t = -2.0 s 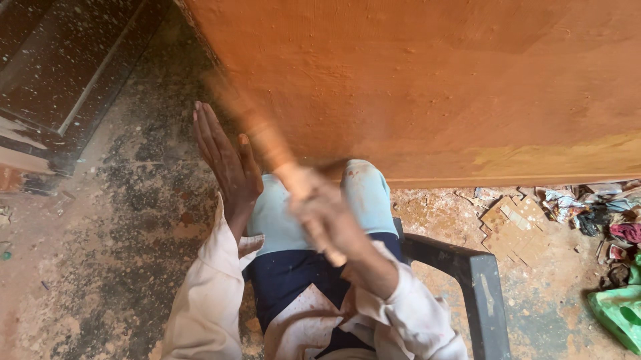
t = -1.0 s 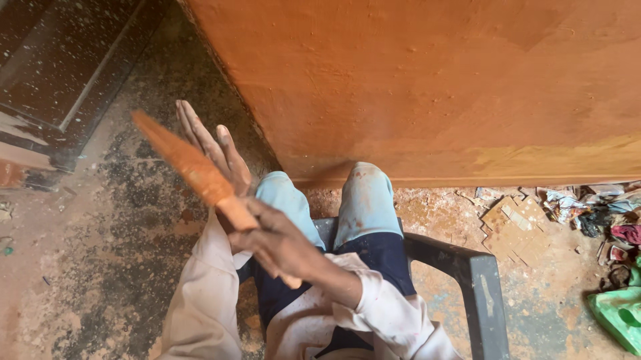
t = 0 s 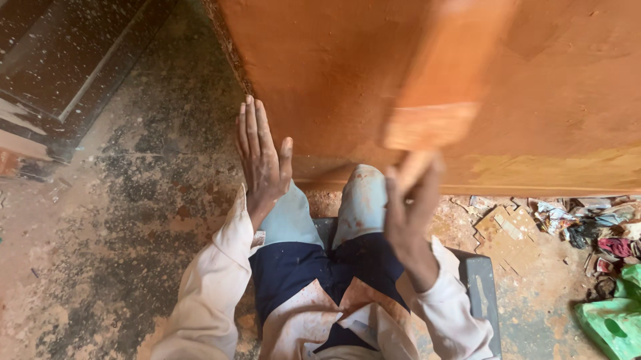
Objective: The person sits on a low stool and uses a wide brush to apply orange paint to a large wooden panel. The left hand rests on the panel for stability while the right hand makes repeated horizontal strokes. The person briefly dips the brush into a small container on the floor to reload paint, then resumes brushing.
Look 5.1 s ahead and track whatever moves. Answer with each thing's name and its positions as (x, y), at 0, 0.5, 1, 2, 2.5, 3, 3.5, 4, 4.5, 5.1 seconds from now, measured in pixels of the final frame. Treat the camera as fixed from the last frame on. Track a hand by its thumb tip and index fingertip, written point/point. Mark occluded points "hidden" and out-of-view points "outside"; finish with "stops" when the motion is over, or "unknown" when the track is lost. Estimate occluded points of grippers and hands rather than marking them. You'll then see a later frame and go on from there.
wide paint brush with wooden handle: (431, 122) (347, 166) (394, 78) (447, 166) (349, 166) (488, 168) (412, 159) (387, 160) (502, 182) (451, 163)
left hand: (287, 139)/(256, 104) (279, 135)/(248, 101) (274, 135)/(242, 100) (268, 130)/(229, 98) (273, 129)/(234, 99) (275, 130)/(237, 100) (277, 130)/(240, 100) (278, 132)/(241, 101) (283, 130)/(248, 98) (305, 146)/(276, 113)
right hand: (390, 171)/(408, 157) (341, 201)/(356, 178) (366, 153)/(404, 105) (423, 203)/(426, 185) (362, 214)/(349, 195) (465, 184)/(464, 171) (405, 196)/(397, 187) (390, 205)/(382, 190) (479, 185)/(474, 179) (437, 188)/(429, 186)

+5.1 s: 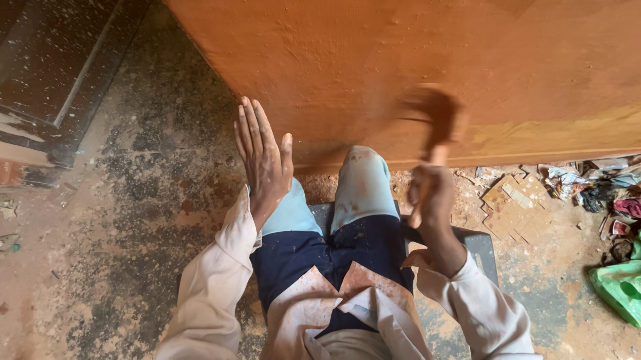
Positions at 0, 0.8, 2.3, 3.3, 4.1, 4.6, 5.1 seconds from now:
wide paint brush with wooden handle: (442, 140) (453, 145) (347, 168) (439, 146) (486, 140) (355, 148) (440, 129)
left hand: (287, 135)/(253, 104) (305, 138)/(273, 106) (305, 139)/(277, 105) (285, 130)/(248, 100) (283, 133)/(249, 101) (283, 133)/(248, 99) (298, 138)/(267, 104)
right hand: (429, 168)/(421, 165) (436, 164)/(430, 160) (352, 180)/(337, 184) (408, 169)/(411, 162) (455, 149)/(460, 146) (367, 191)/(363, 172) (416, 157)/(420, 148)

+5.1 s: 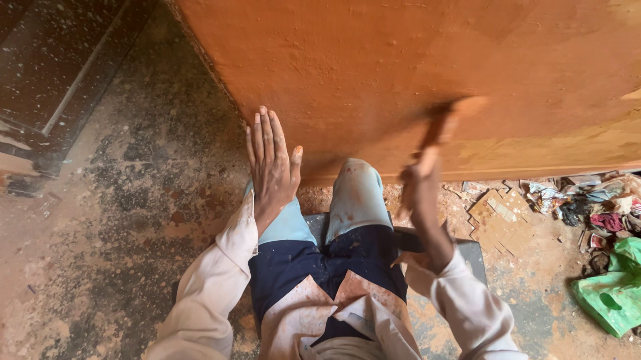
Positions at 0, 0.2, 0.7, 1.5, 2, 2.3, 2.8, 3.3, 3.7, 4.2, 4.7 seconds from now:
wide paint brush with wooden handle: (434, 143) (346, 158) (466, 153) (451, 148) (433, 163) (359, 164) (433, 150) (478, 159) (356, 156) (460, 150) (439, 147)
right hand: (411, 168)/(415, 160) (350, 207)/(347, 192) (434, 165)/(440, 160) (421, 171)/(422, 174) (400, 178)/(405, 179) (355, 202)/(355, 190) (405, 174)/(411, 168) (452, 159)/(453, 163) (363, 199)/(362, 185) (429, 161)/(431, 163) (416, 166)/(422, 168)

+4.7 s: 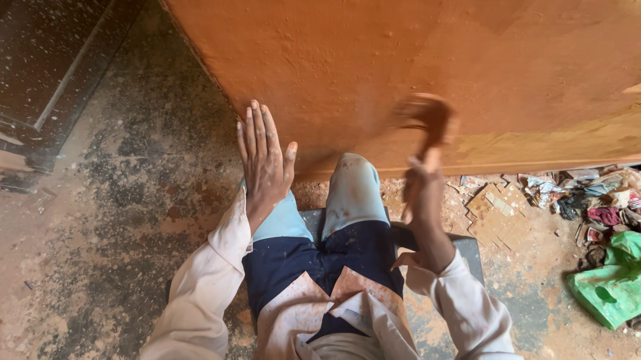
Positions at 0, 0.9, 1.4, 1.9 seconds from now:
wide paint brush with wooden handle: (436, 143) (457, 158) (386, 144) (358, 145)
left hand: (294, 143)/(263, 108) (292, 143)/(259, 108) (282, 138)/(246, 104) (284, 139)/(249, 105)
right hand: (412, 162)/(418, 164) (428, 163)/(428, 170) (386, 173)/(377, 170) (369, 188)/(359, 174)

